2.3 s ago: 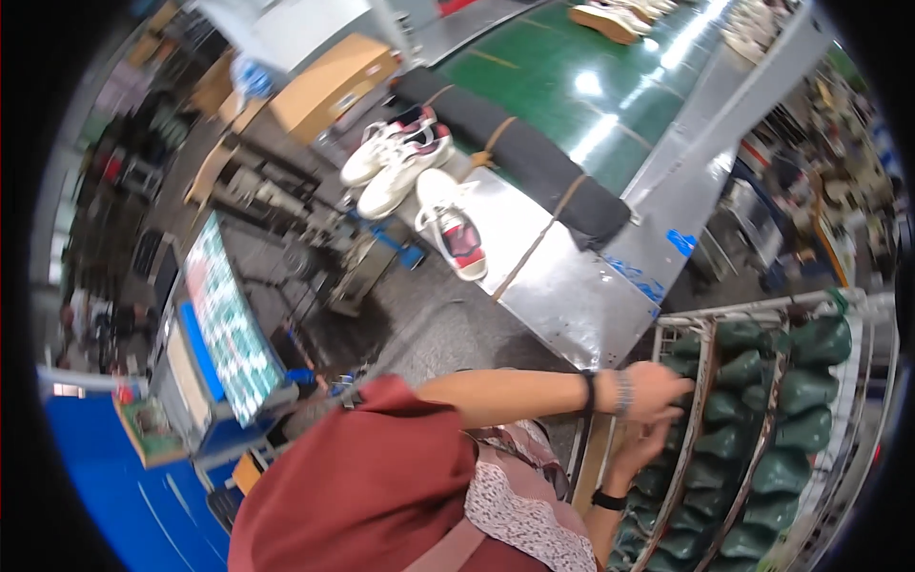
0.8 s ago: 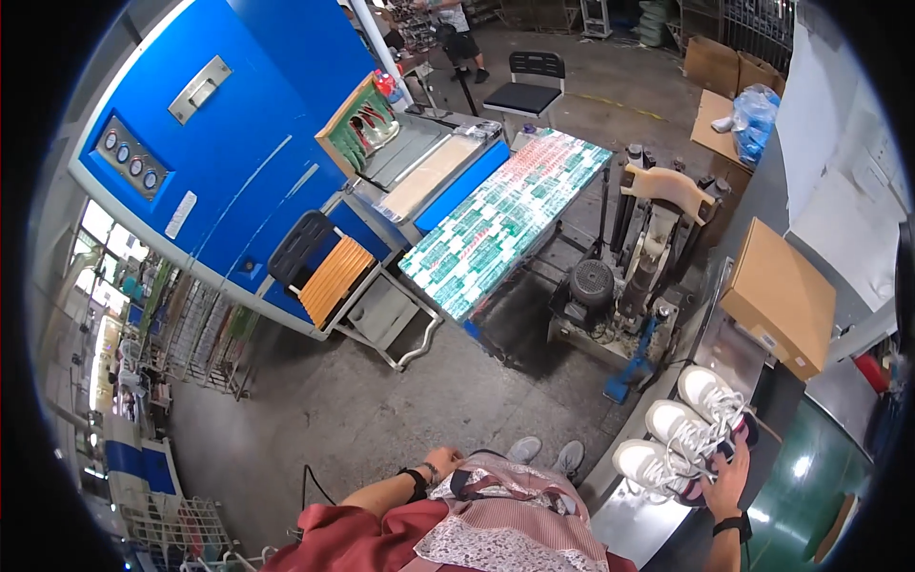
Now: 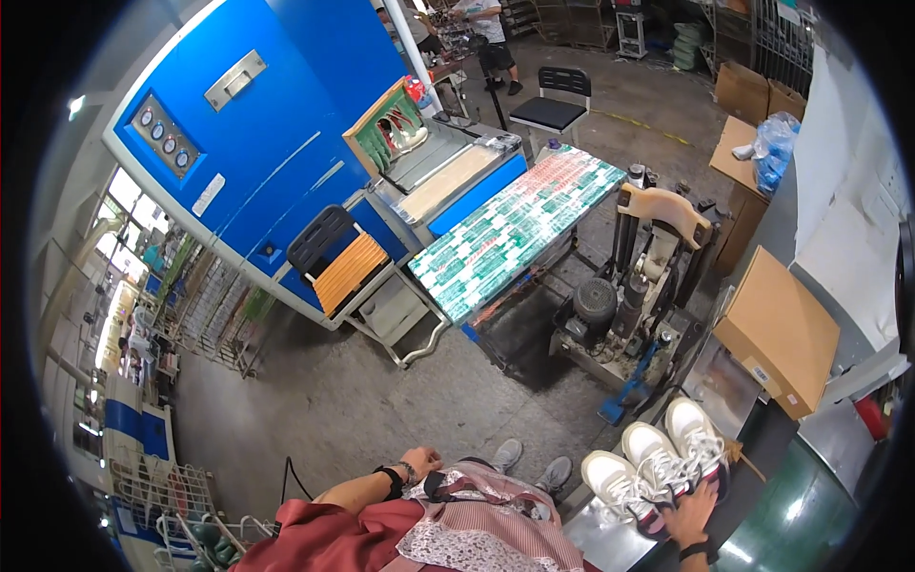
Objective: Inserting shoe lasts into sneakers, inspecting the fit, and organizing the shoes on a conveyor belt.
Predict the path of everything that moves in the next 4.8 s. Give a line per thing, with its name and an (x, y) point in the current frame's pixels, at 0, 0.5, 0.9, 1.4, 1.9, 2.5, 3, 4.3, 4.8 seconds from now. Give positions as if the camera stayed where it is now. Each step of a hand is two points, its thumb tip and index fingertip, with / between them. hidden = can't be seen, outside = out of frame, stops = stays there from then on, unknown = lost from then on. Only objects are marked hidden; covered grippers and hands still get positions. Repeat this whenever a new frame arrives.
white sneaker with pink insole: (623, 493) (560, 465) (423, 365) (337, 301) (351, 291) (343, 287) stops
white sneaker with pink insole: (658, 465) (601, 439) (448, 330) (340, 277) (348, 272) (340, 270) (344, 264) stops
white sneaker with pink insole: (696, 443) (635, 431) (472, 306) (348, 250) (352, 251) (344, 250) stops
left hand: (443, 464)/(437, 460) (432, 457)/(430, 456) (390, 446)/(391, 451) (390, 477)/(393, 483) (304, 371)/(309, 368) (246, 274)/(258, 258) (339, 355)/(342, 362) (351, 382)/(350, 388) (344, 352)/(345, 356)
right hand: (662, 515)/(680, 507) (594, 508)/(613, 503) (474, 391)/(488, 384) (371, 281)/(373, 272) (373, 268)/(371, 260) (367, 266)/(366, 257) (385, 210)/(388, 203) (414, 269)/(420, 267) (414, 271)/(420, 269)

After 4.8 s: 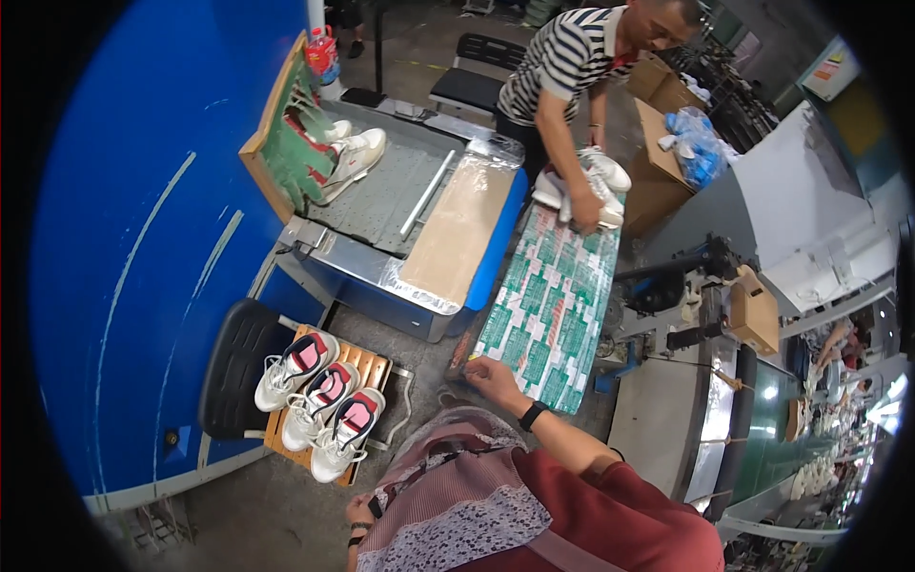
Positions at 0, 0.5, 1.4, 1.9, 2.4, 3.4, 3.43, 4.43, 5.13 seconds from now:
left hand: (367, 494)/(369, 496) (385, 502)/(386, 501) (382, 485)/(382, 487) (413, 478)/(411, 483) (530, 457)/(520, 453) (482, 441)/(472, 441) (482, 443)/(472, 442) (489, 438)/(481, 437) (493, 435)/(483, 436)
right hand: (470, 376)/(471, 367) (417, 320)/(416, 308) (422, 299)/(420, 277) (565, 417)/(564, 409) (616, 454)/(616, 450) (620, 474)/(619, 470) (621, 475)/(621, 471) (615, 463)/(613, 460) (612, 463)/(610, 459)

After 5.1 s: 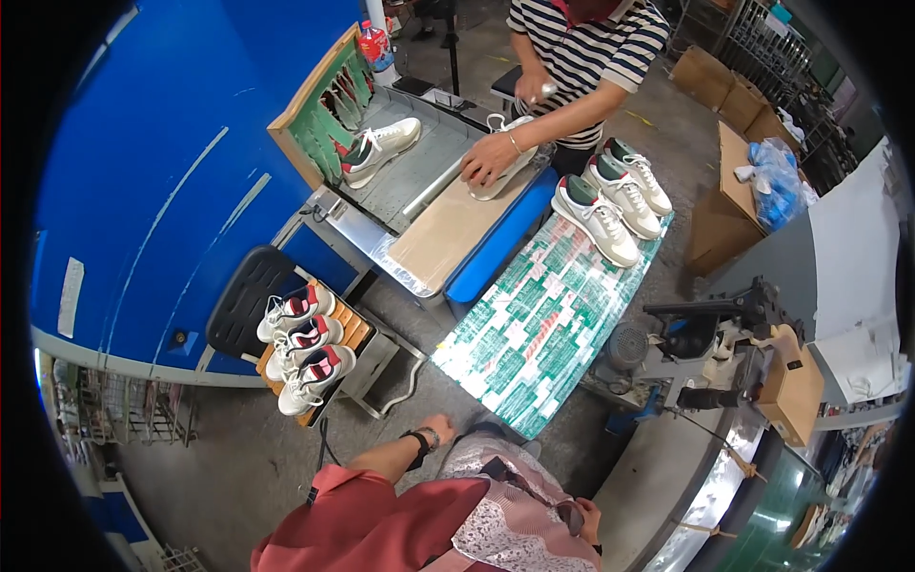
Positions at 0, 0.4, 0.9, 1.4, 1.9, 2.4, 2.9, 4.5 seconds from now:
white sneaker with red heel tab: (500, 160) (500, 160) (500, 160) (500, 160) (533, 313) (693, 472) (757, 441) (725, 483)
green plastic shoe last: (488, 159) (488, 159) (488, 159) (488, 159) (551, 340) (723, 454) (775, 408) (802, 444)
left hand: (457, 433)/(450, 431) (454, 432)/(447, 429) (452, 431)/(444, 429) (467, 431)/(463, 426) (527, 321)/(555, 301) (657, 469)/(660, 443) (739, 406)/(742, 412) (665, 484)/(668, 472)
right hand: (574, 504)/(576, 499) (572, 503)/(575, 499) (568, 503)/(572, 499) (568, 504)/(571, 499) (582, 533)/(585, 529) (678, 496)/(698, 464) (761, 424)/(784, 407) (753, 456)/(736, 439)

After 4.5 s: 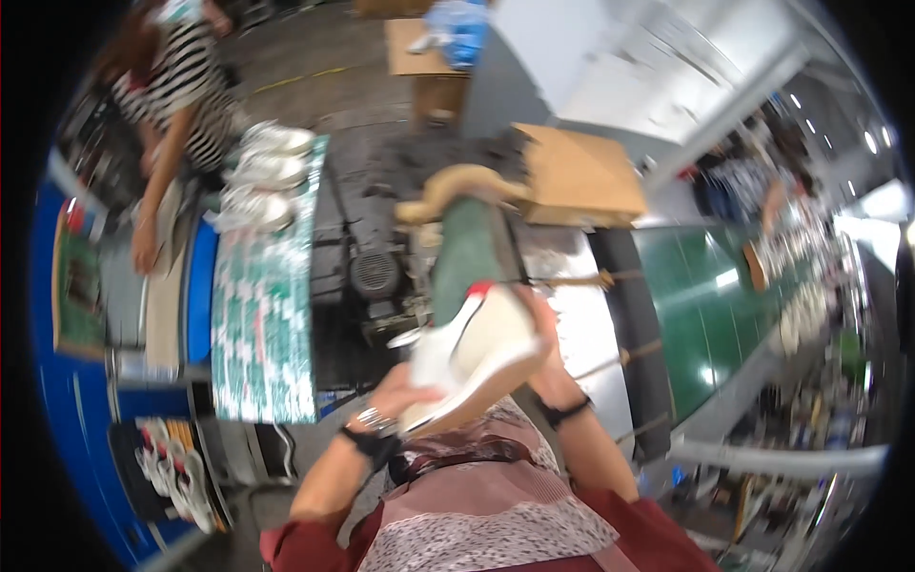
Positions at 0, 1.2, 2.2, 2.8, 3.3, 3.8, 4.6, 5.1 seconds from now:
white sneaker with red heel tab: (472, 360) (578, 361) stops
white sneaker with red heel tab: (166, 222) (166, 222) (269, 341) (514, 324) (458, 289) (455, 307) (472, 379) (617, 392)
green plastic shoe last: (467, 257) (615, 402) (616, 423) stops
green plastic shoe last: (106, 311) (106, 311) (309, 345) (473, 274) hidden hidden (458, 261) (677, 341)
left hand: (437, 394)/(445, 375) (503, 376)/(497, 345) (298, 368)/(287, 339) (489, 284)/(499, 282) (461, 262)/(496, 260) (469, 278)/(512, 271) (423, 388)/(442, 381) (533, 400)/(526, 375)
right hand: (532, 293)/(502, 289) (616, 409)/(634, 409) (561, 423)/(570, 412) (523, 295)/(547, 248) (469, 262)/(498, 197) (480, 281)/(512, 214) (479, 269)/(452, 270) (629, 370)/(670, 350)

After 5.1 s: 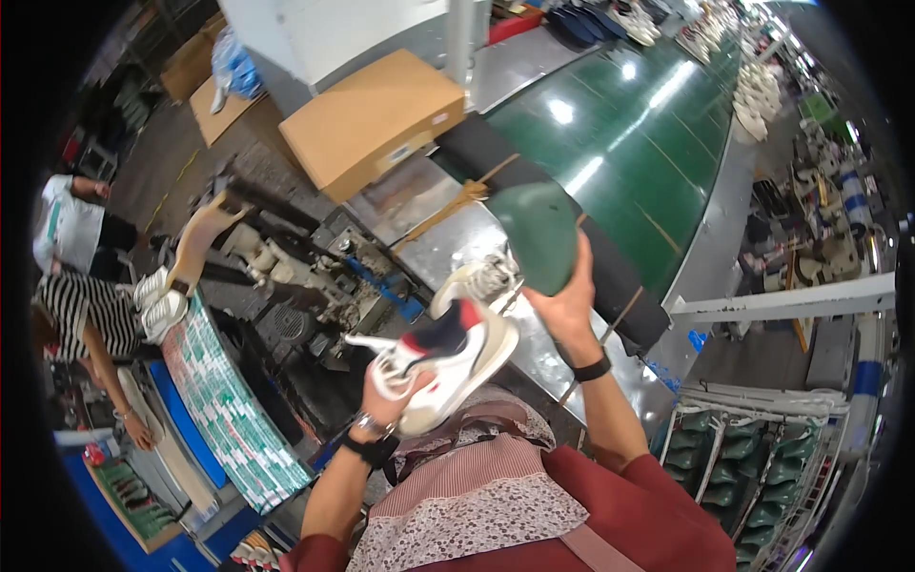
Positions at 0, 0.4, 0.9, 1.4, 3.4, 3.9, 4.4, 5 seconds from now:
white sneaker with red heel tab: (479, 282) (479, 282) (485, 230) (592, 144) (584, 120) stops
white sneaker with red heel tab: (450, 365) (533, 299) (545, 203) (595, 178) (595, 159) stops
white sneaker with red heel tab: (133, 409) (133, 409) (133, 409) (133, 409) (133, 409) (133, 409) (239, 453) (262, 454)
green plastic shoe last: (572, 337) (572, 337) (552, 322) (575, 362) outside hidden hidden hidden
green plastic shoe last: (538, 236) (612, 306) (594, 324) (568, 322) outside hidden hidden hidden
green plastic shoe last: (143, 418) (143, 418) (143, 418) (143, 418) (143, 418) (143, 418) (264, 429) (264, 417)
left hand: (431, 376)/(415, 352) (492, 304)/(491, 272) (526, 173)/(516, 170) (566, 150)/(562, 150) outside (510, 512)/(511, 495) (253, 452)/(223, 425) (306, 437)/(305, 412)
right hand: (523, 289)/(572, 232) (576, 315)/(595, 299) (533, 317)/(554, 289) (530, 360)/(562, 356) outside outside/(666, 564) (488, 468)/(488, 441) (336, 446)/(344, 369)

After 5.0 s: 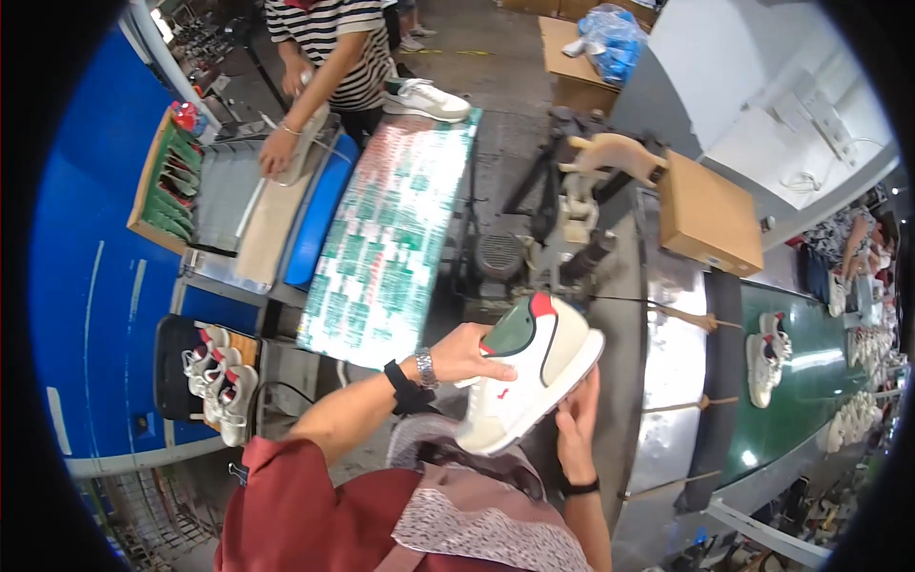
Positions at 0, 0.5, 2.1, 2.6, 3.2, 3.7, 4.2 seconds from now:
white sneaker with pink insole: (237, 403) (237, 403) (237, 403) (237, 403) (243, 390) (335, 397) (679, 359)
white sneaker with red heel tab: (532, 372) (647, 290) (603, 356) (400, 436) (261, 415) (351, 448) (694, 402)
green plastic shoe last: (510, 329) (620, 232) (610, 257) (681, 339) (684, 416) (682, 462) (699, 453)
left hand: (513, 377)/(511, 352) (614, 246)/(630, 267) (571, 351)/(586, 351) (395, 440)/(378, 421) (264, 423)/(246, 401) (328, 435)/(320, 414) (708, 388)/(704, 374)
right hand: (563, 415)/(594, 360) (652, 262)/(686, 235) (655, 302)/(636, 291) (670, 365)/(670, 346) (669, 428)/(684, 417) (581, 470)/(607, 458) (664, 460)/(688, 465)

